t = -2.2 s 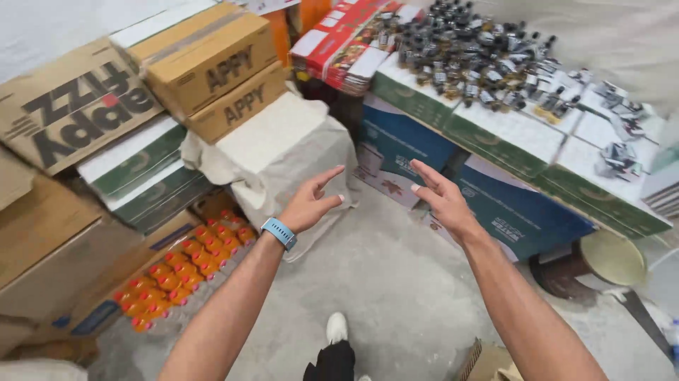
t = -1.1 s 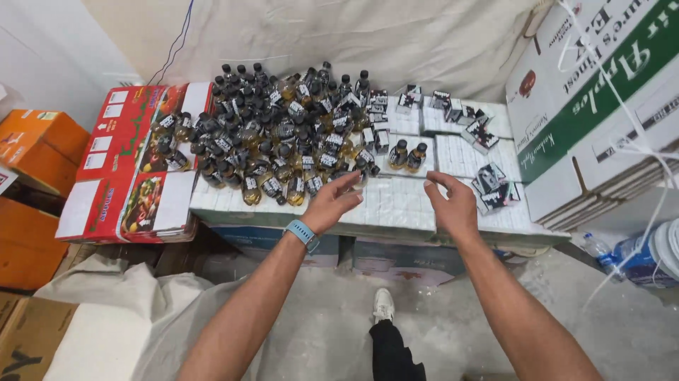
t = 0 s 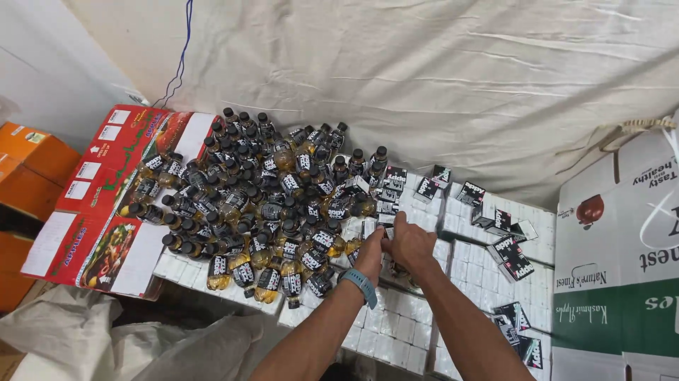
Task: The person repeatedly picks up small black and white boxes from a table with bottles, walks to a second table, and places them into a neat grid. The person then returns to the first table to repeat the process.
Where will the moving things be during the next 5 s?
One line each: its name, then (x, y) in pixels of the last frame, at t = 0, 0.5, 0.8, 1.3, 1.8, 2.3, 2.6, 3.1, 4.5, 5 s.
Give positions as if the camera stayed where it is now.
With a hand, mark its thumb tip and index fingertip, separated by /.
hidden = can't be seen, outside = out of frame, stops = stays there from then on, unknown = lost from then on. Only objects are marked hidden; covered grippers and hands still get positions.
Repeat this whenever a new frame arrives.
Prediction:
small black and white Appy carton: (387, 232) (398, 219) (382, 208) (330, 218) (171, 318) outside outside hidden hidden hidden
left hand: (383, 225)/(382, 231) (391, 231)/(389, 195) (380, 218)/(374, 185) (324, 229)/(314, 199) (165, 338)/(144, 308) outside outside unknown
right hand: (383, 240)/(398, 228) (403, 223)/(414, 207) (391, 214)/(399, 187) (338, 231)/(336, 197) (181, 328)/(173, 291) outside outside unknown

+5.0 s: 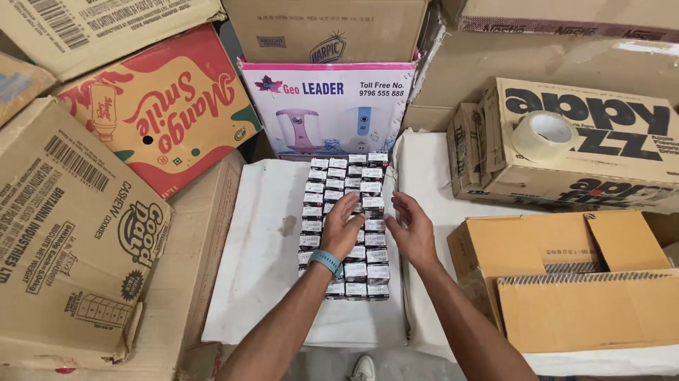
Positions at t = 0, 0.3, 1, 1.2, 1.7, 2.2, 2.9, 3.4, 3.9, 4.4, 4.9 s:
left hand: (364, 218)/(354, 192) (371, 237)/(380, 199) outside outside unknown
right hand: (386, 218)/(394, 194) (413, 234)/(432, 199) outside outside unknown

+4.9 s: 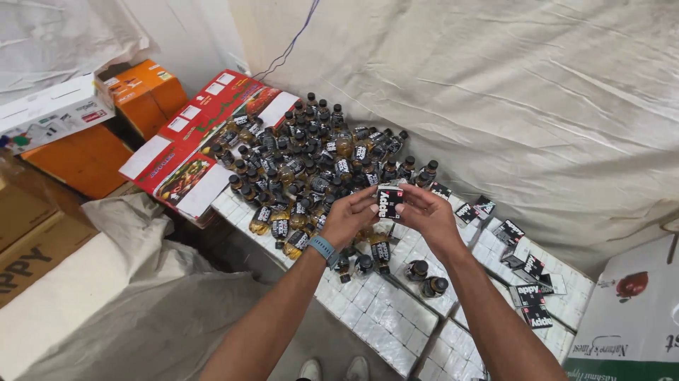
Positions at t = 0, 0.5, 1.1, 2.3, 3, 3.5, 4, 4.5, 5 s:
small black and white Appy carton: (389, 202) (252, 234) outside hidden hidden hidden hidden hidden hidden
left hand: (380, 208)/(378, 186) (246, 249)/(236, 220) outside unknown
right hand: (394, 208)/(399, 185) (254, 240)/(255, 213) outside unknown

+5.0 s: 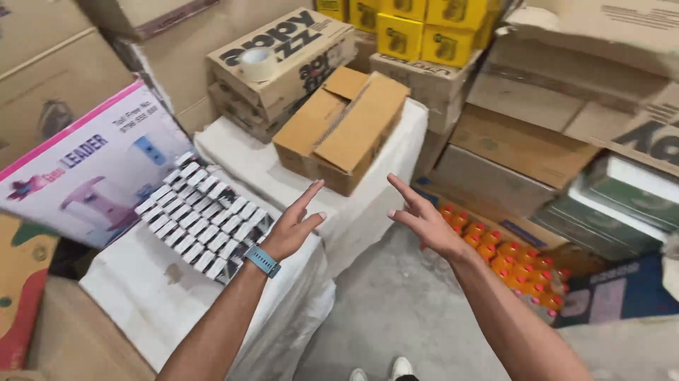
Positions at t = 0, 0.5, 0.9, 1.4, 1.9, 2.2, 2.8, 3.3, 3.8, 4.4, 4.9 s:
left hand: (322, 215)/(322, 182) (587, 295)/(609, 256) outside unknown
right hand: (391, 212)/(391, 174) outside outside unknown

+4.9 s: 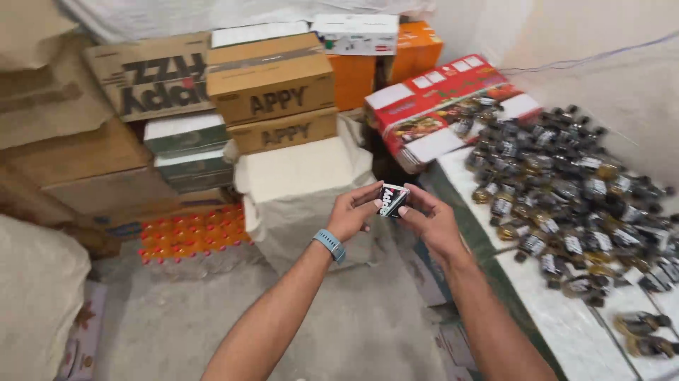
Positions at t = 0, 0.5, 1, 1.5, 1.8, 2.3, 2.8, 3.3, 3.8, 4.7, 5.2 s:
small black and white Appy carton with green stripe: (393, 201) (141, 208) outside outside outside outside outside outside outside hidden hidden
left hand: (383, 203)/(382, 182) (126, 216)/(115, 197) outside outside outside outside outside outside outside outside/(7, 269) (282, 341)/(318, 285)
right hand: (399, 212)/(407, 184) (144, 215)/(142, 187) outside outside outside outside outside outside outside (51, 320)/(65, 267) outside/(387, 333)

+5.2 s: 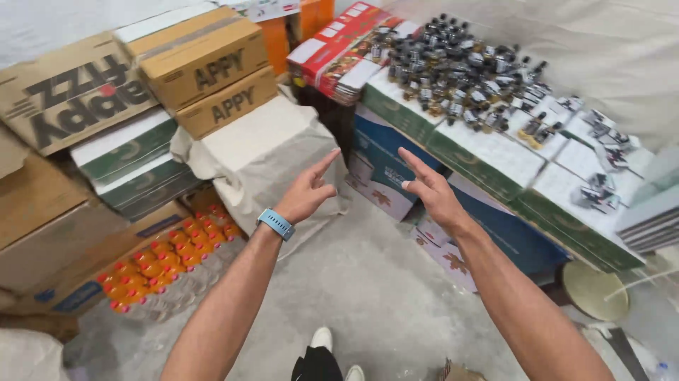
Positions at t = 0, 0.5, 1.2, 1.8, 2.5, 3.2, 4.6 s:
small black and white Appy carton: hidden (596, 193) (596, 193) (577, 209) (580, 141) (454, 121) outside
left hand: (334, 192)/(338, 150) (493, 137)/(513, 110) (579, 174)/(594, 163) (565, 208)/(559, 206) (574, 144)/(569, 131) (456, 125)/(446, 107) outside
right hand: (404, 186)/(400, 147) (551, 158)/(563, 129) (599, 198)/(626, 194) (578, 204)/(598, 196) (586, 143)/(594, 127) (460, 126)/(459, 108) outside

